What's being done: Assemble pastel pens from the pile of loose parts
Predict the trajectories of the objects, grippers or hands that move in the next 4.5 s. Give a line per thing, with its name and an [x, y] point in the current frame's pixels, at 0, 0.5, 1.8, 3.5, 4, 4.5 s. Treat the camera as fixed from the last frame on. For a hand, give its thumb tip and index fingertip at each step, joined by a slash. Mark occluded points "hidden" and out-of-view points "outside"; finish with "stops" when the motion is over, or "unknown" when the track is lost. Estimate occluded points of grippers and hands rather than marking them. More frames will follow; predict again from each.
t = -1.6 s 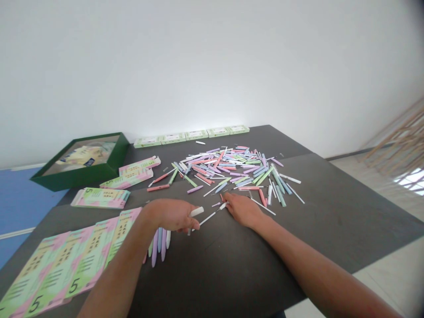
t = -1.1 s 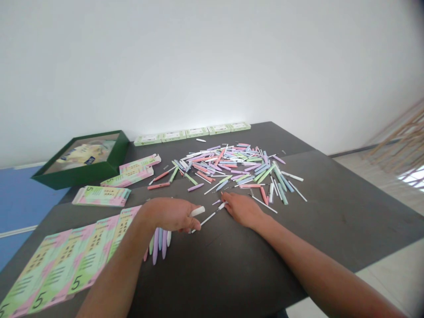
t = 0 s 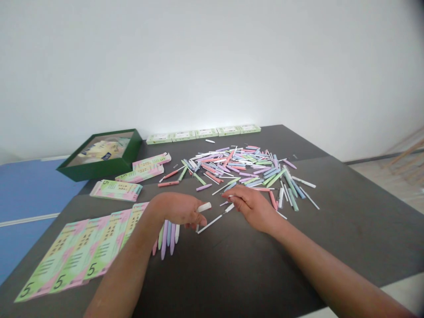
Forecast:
white pen barrel: [204, 207] [203, 206] [205, 206] hidden [191, 197] [194, 200]
small white pen plunger: [229, 197] [213, 203] hidden hidden hidden hidden
right hand: [233, 198]/[223, 199] [217, 205]/[211, 204] [214, 213]/[200, 203] [227, 214]/[226, 211] [228, 216]/[226, 214] [218, 225]/[218, 223]

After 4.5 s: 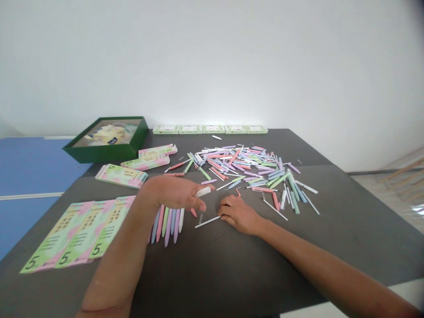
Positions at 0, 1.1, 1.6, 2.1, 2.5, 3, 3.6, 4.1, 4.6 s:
white tapered pen tip section: [235, 209] [235, 209] [235, 209] [235, 209] [235, 209] [235, 209] [241, 213] [240, 198] [237, 199]
thin white ink refill: [208, 222] [244, 173] [242, 186] [243, 183] [235, 186] [224, 191] stops
right hand: [221, 219]/[220, 218] [238, 187]/[239, 189] [252, 187]/[247, 187] [247, 187]/[240, 188] [230, 192]/[225, 195] [242, 193]/[241, 170] [246, 213]/[242, 211] [241, 203]/[240, 198] [239, 202]/[239, 201]

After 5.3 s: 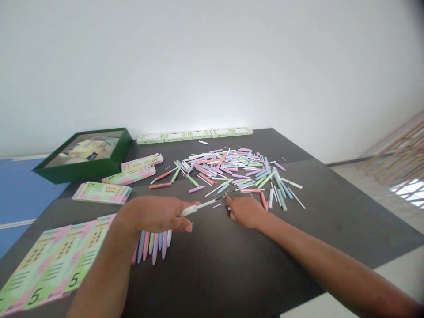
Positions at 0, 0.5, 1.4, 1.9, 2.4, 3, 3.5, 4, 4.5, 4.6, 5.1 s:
white tapered pen tip section: [229, 208] [223, 207] [241, 189] hidden hidden [235, 193] [234, 188] [230, 193] [215, 201] [209, 204] [202, 208]
left hand: [193, 227]/[191, 229] [192, 227]/[189, 230] [191, 227]/[192, 228] [189, 227]/[189, 229] [187, 227]/[193, 226] [187, 226]/[192, 227] [190, 225]/[188, 229] [191, 225]/[188, 229] [191, 227]/[198, 223] [188, 227]/[196, 226] [187, 230]/[194, 225]
right hand: [233, 211]/[230, 204] [228, 212]/[224, 205] [232, 193]/[232, 194] unknown

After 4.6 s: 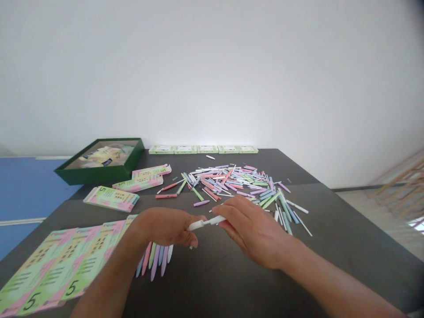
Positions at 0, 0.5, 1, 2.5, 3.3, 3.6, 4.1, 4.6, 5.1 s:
white pen barrel: [196, 225] [198, 226] [200, 226] [202, 228] [202, 230] [203, 229] [206, 230] [206, 217] [238, 204]
white tapered pen tip section: [217, 220] [211, 223] [219, 220] [223, 222] [223, 224] [224, 225] [217, 228] [218, 220] [237, 223]
right hand: [224, 226]/[214, 217] [219, 229]/[210, 227] [226, 227]/[214, 220] [224, 231]/[220, 218] [223, 230]/[228, 228] [225, 231]/[225, 228] [216, 238]/[212, 226] [220, 224]/[220, 223] [238, 204]/[231, 211]

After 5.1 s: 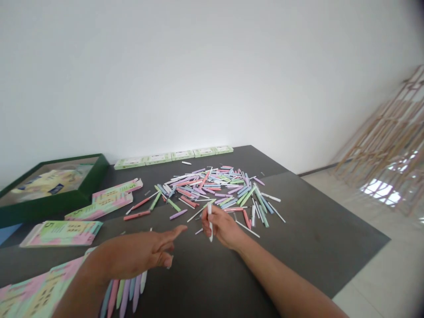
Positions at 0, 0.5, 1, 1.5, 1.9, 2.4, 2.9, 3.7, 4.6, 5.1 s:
white pen barrel: [210, 211] [226, 206] [229, 202] [223, 205] [220, 209] [220, 211] [205, 223] [185, 246] [185, 278] [193, 237]
white tapered pen tip section: [211, 231] [212, 238] [214, 234] [227, 231] [213, 227] [212, 228] [194, 249] [200, 238] [183, 243] [186, 229]
left hand: [177, 258]/[184, 227] [179, 266]/[188, 234] [180, 269]/[190, 238] [181, 266]/[191, 237] [185, 268]/[193, 239] [187, 267]/[190, 239] unknown
right hand: [209, 212]/[204, 219] [227, 196]/[227, 216] [230, 193]/[230, 211] [223, 195]/[220, 206] [222, 195]/[220, 204] [223, 195]/[220, 204] [202, 220]/[200, 224] [194, 241]/[191, 240] [204, 222]/[206, 221] [197, 240]/[199, 238]

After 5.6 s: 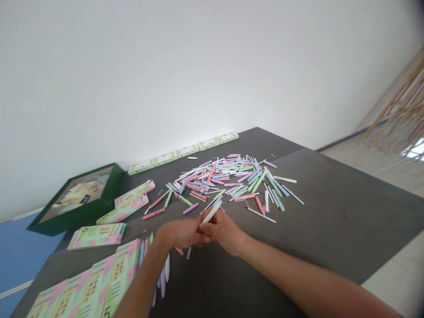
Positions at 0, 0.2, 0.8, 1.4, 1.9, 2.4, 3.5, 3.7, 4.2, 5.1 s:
white pen barrel: [209, 217] [205, 223] [200, 230] [198, 230] [197, 231] [196, 231] [189, 234] [189, 234] [190, 234] [202, 238]
white tapered pen tip section: [217, 205] [218, 212] [211, 224] [213, 220] [207, 223] [207, 224] [234, 191] [223, 213] [230, 208] hidden
thin white ink refill: hidden hidden hidden hidden hidden hidden [206, 224] [203, 226] [217, 224] hidden
left hand: [209, 245]/[209, 236] [205, 246]/[210, 233] [201, 250]/[208, 221] [198, 251]/[208, 229] [196, 250]/[206, 236] [195, 250]/[205, 232] [189, 252]/[194, 245] [190, 254]/[195, 247] [191, 253]/[197, 240] [202, 254]/[203, 245]
right hand: [198, 228]/[200, 226] [198, 229]/[200, 228] [209, 215]/[222, 230] [215, 222]/[215, 220] [211, 216]/[216, 225] [211, 216]/[216, 224] [229, 196]/[228, 197] [213, 218]/[214, 217] [228, 216]/[223, 216] [205, 227]/[208, 228]

